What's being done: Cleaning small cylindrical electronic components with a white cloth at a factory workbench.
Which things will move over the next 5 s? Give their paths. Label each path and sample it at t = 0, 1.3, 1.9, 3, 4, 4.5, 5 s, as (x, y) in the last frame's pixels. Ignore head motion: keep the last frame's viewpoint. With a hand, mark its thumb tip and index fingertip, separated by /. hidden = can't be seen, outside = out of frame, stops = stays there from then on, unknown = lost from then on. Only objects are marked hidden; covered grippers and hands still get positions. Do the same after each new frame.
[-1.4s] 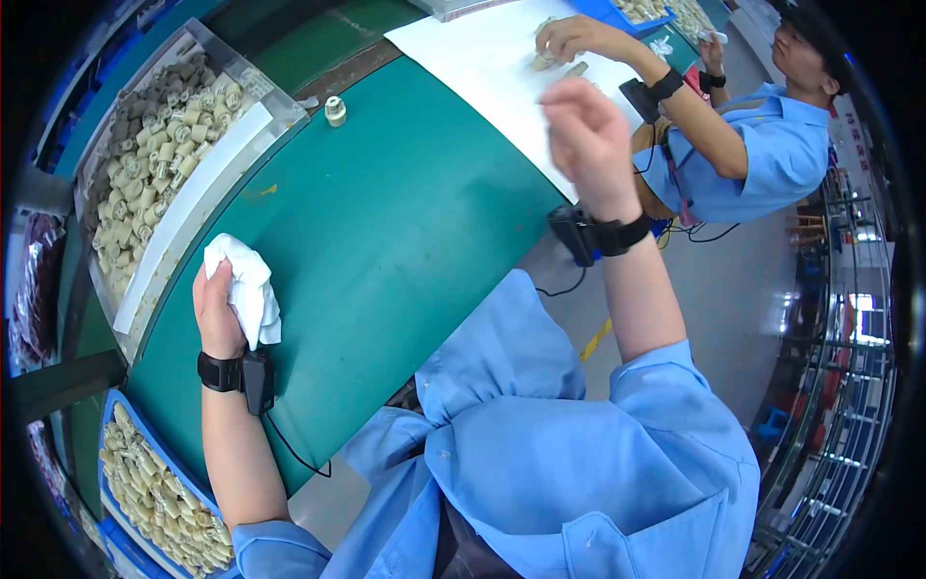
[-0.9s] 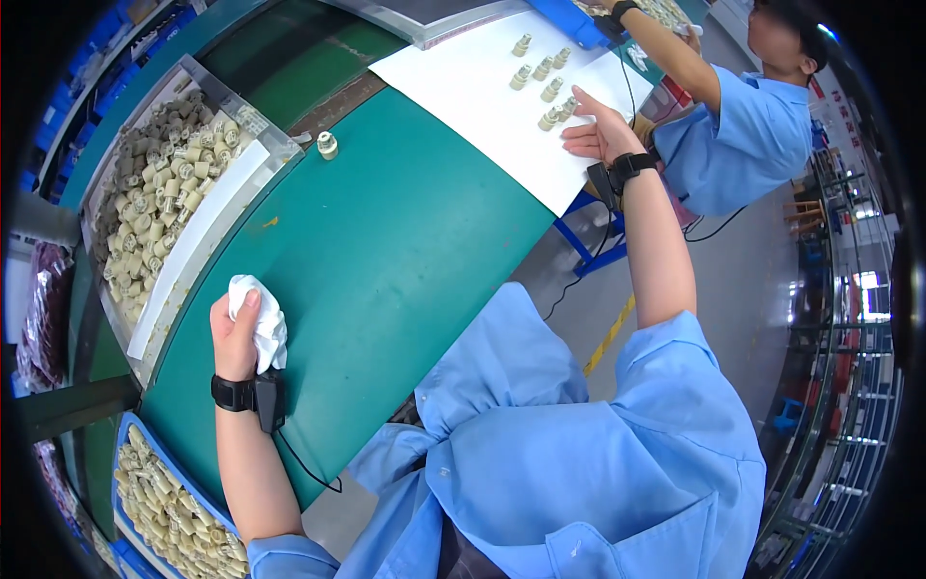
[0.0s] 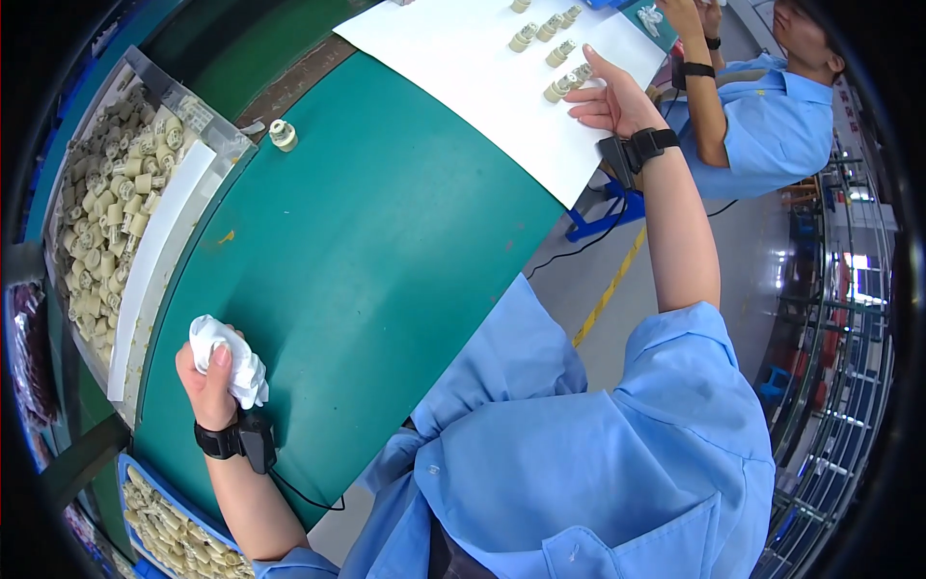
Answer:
white cloth: (231, 359) (241, 347) (251, 337) stops
small beige cylindrical component: (579, 75) (606, 77) (314, 119) (303, 124) stops
small beige cylindrical component: (557, 90) (557, 90) (557, 90) (557, 90) (542, 92) (340, 96) (335, 96)
left hand: (218, 346)/(229, 334) (239, 323)/(246, 333) (260, 317)/(267, 334) (258, 325)/(261, 348) (262, 328)/(265, 347) (269, 330)/(276, 346) (269, 330)/(272, 351)
right hand: (586, 53)/(580, 74) (615, 64)/(600, 66) (320, 93)/(341, 88) (559, 60)/(555, 81) (544, 64)/(539, 72) (335, 69)/(348, 78) (329, 66)/(346, 84)

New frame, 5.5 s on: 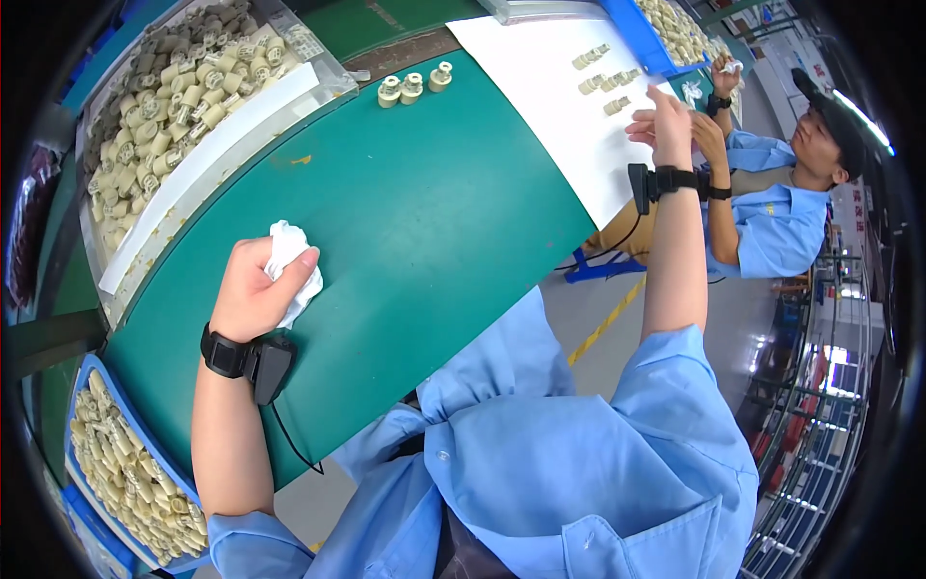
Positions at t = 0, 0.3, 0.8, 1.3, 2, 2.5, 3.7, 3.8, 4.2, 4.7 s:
small beige cylindrical component: (616, 106) (616, 106) (616, 106) (616, 106) (500, 84) (462, 76) stops
right hand: (648, 82)/(642, 93) (627, 84)/(621, 105) (625, 90)/(616, 105) (624, 88)/(612, 101) (510, 65)/(498, 79) (550, 56)/(543, 80) (596, 68)/(609, 105) (596, 70)/(607, 106) (598, 69)/(605, 103) (588, 77)/(584, 93)

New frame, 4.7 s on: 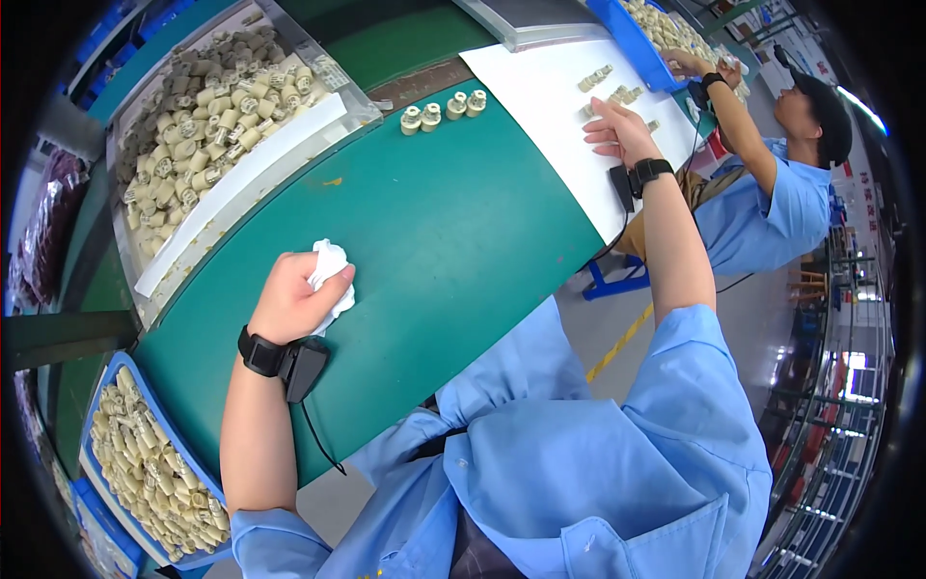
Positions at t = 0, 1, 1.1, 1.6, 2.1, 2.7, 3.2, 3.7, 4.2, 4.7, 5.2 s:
small beige cylindrical component: (590, 110) (492, 95) stops
small beige cylindrical component: (618, 97) (611, 125) (610, 124) (579, 112) (507, 129) (509, 126) (508, 130) (506, 129) (503, 130) (499, 132) (484, 128)
right hand: (593, 96)/(591, 111) (608, 109)/(610, 103) (614, 129)/(616, 112) (575, 120)/(577, 103) (517, 107)/(504, 120) (511, 100)/(501, 125) (505, 106)/(500, 126) (506, 105)/(503, 125) (503, 108)/(504, 126) (501, 111)/(503, 133) (485, 110)/(491, 129)

